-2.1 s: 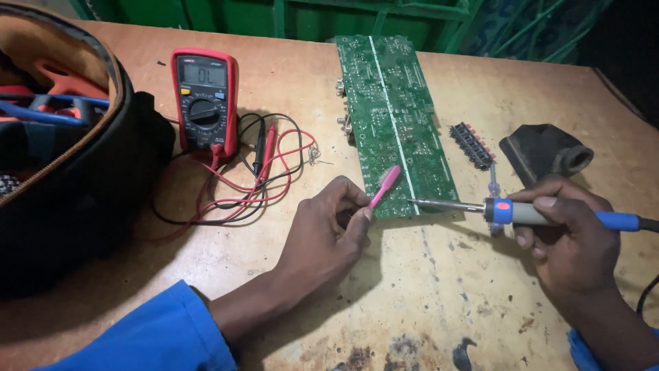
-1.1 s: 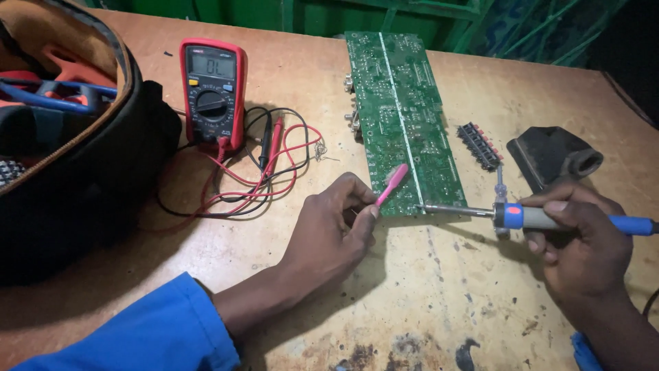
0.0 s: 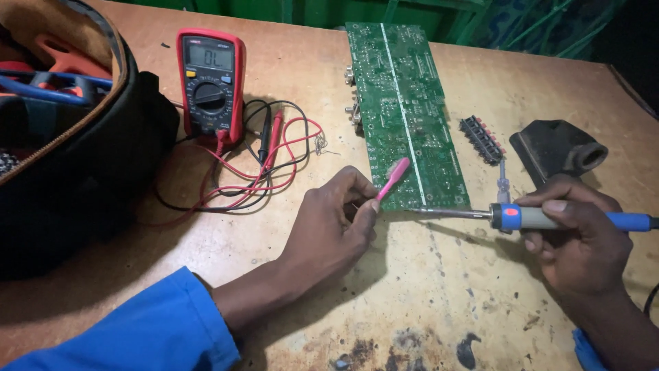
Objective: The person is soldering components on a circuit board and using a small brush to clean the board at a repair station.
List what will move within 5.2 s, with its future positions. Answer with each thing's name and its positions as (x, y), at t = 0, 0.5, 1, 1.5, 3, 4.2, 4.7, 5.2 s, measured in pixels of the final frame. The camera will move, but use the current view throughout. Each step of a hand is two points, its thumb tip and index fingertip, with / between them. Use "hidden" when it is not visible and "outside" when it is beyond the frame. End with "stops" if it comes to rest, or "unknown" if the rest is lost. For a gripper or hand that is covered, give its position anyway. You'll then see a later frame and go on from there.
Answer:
pink toothbrush: (381, 196) (381, 195) (382, 195) (382, 195) (387, 204) (379, 228) (381, 196) (386, 196)
blue and grey soldering iron: (529, 217) (543, 211) (524, 209) (520, 216) (519, 220) (531, 217) (526, 218) (522, 218)
left hand: (373, 202)/(375, 205) (373, 201)/(375, 204) (373, 201)/(374, 203) (374, 202)/(374, 203) (377, 207)/(383, 210) (369, 232)/(372, 241) (371, 202)/(372, 207) (378, 201)/(380, 203)
right hand: (555, 205)/(525, 204) (569, 199)/(537, 197) (547, 199)/(521, 196) (538, 208)/(519, 203) (534, 209)/(519, 203) (550, 210)/(531, 202) (545, 208)/(524, 201) (540, 209)/(519, 204)

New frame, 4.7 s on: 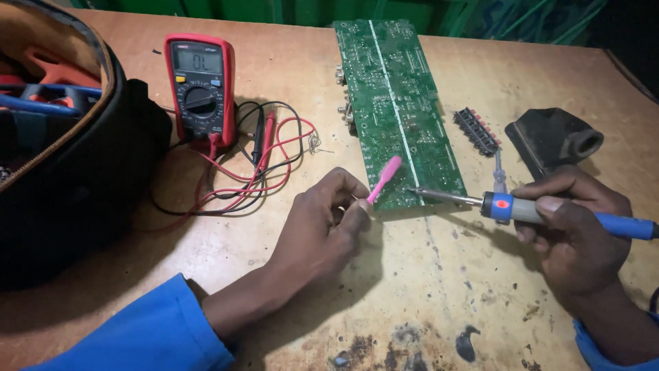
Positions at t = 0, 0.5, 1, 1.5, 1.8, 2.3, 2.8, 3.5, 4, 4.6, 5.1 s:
pink toothbrush: (374, 194) (378, 194) (372, 191) (371, 191) (374, 194) (379, 199) (380, 233) (370, 194) (373, 188) stops
blue and grey soldering iron: (521, 209) (517, 210) (512, 205) (513, 207) (511, 209) (512, 209) (530, 205) (515, 212) (510, 214) (505, 212) (508, 208)
left hand: (364, 201)/(365, 205) (371, 200)/(373, 201) (365, 195)/(370, 195) (364, 196)/(369, 196) (369, 197)/(370, 200) (371, 206)/(377, 207) (367, 233)/(373, 243) (362, 204)/(363, 206) (365, 193)/(370, 193) (361, 186)/(366, 187) (363, 189)/(367, 193)
right hand: (540, 198)/(518, 192) (535, 200)/(514, 196) (527, 197)/(511, 194) (526, 197)/(510, 196) (524, 195)/(509, 195) (527, 199)/(510, 195) (548, 201)/(537, 195) (532, 201)/(514, 196) (527, 206)/(511, 200) (521, 203)/(504, 197) (524, 199)/(507, 194)

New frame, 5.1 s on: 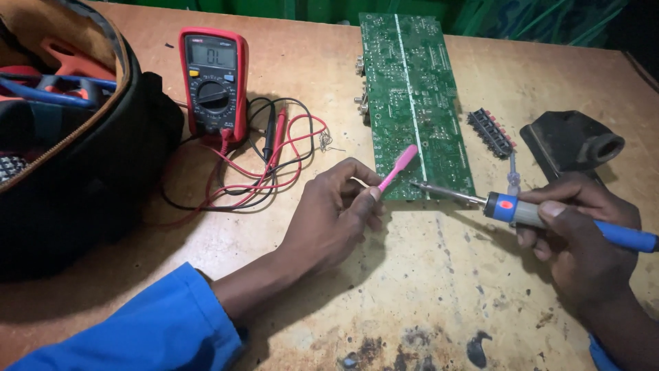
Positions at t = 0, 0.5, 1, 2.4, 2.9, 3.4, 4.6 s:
right hand: (542, 204)/(523, 198) (551, 202)/(525, 200) (547, 194)/(523, 196) stops

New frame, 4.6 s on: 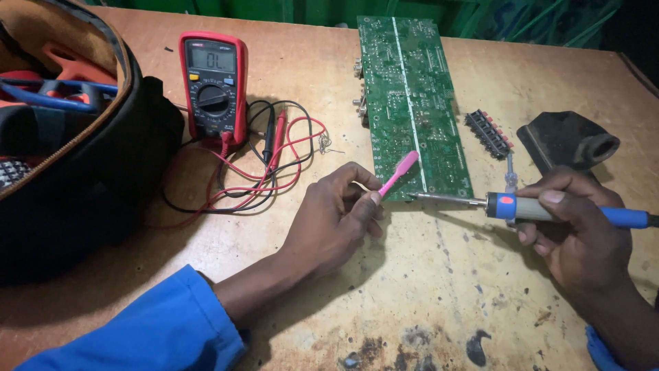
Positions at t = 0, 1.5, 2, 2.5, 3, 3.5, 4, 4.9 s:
pink toothbrush: (383, 190) (377, 181) (375, 180) (374, 178) (381, 181) (400, 184) (393, 206) (386, 239)
blue and grey soldering iron: (525, 207) (528, 203) (533, 194) (525, 194) (524, 193) (521, 200) stops
left hand: (379, 194)/(380, 195) (370, 188)/(375, 186) (367, 186)/(372, 184) (367, 187)/(371, 184) (376, 188)/(377, 190) (392, 189)/(396, 198) (384, 212)/(389, 224) (373, 232)/(378, 244)
right hand: (546, 195)/(522, 198) (552, 194)/(530, 196) (553, 184)/(533, 188) (544, 184)/(527, 193) (538, 185)/(528, 193) (536, 187)/(525, 204) stops

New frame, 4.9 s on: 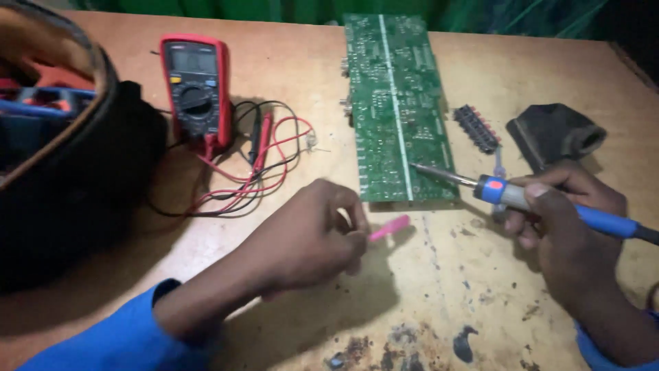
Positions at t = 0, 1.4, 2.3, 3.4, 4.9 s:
pink toothbrush: (371, 237) (372, 174) (370, 220) (369, 185) (366, 228)
blue and grey soldering iron: (514, 196) (506, 196) (514, 204) (510, 199) (527, 195)
left hand: (358, 229)/(363, 242) (366, 177)/(365, 184) (360, 219)/(364, 229) (359, 192)/(362, 197) (354, 226)/(359, 237)
right hand: (531, 183)/(518, 195) (520, 183)/(510, 201) (529, 187)/(519, 198) (523, 186)/(509, 198) (545, 181)/(534, 196)

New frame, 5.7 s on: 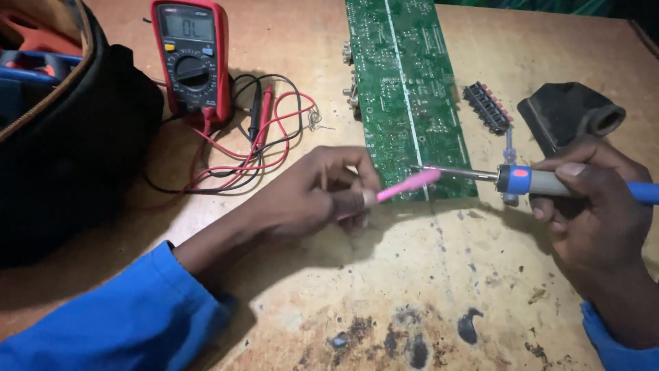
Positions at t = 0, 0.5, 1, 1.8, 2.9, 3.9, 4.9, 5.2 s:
pink toothbrush: (379, 197) (377, 167) (386, 146) (373, 175) (373, 166) (361, 158) (366, 161) (377, 169)
blue and grey soldering iron: (542, 182) (545, 185) (539, 180) (539, 181) (529, 178) (530, 184) (527, 193) (523, 196)
left hand: (376, 197)/(371, 204) (371, 168)/(371, 175) (377, 147)/(385, 149) (366, 179)/(370, 189) (368, 172)/(368, 179) (355, 158)/(354, 164) (367, 162)/(363, 171) (373, 171)/(373, 180)
right hand: (565, 167)/(544, 174) (570, 169)/(551, 176) (562, 166)/(548, 176) (557, 167)/(544, 177) (548, 164)/(540, 179) (550, 168)/(533, 183) (542, 179)/(532, 188) (536, 179)/(526, 189)

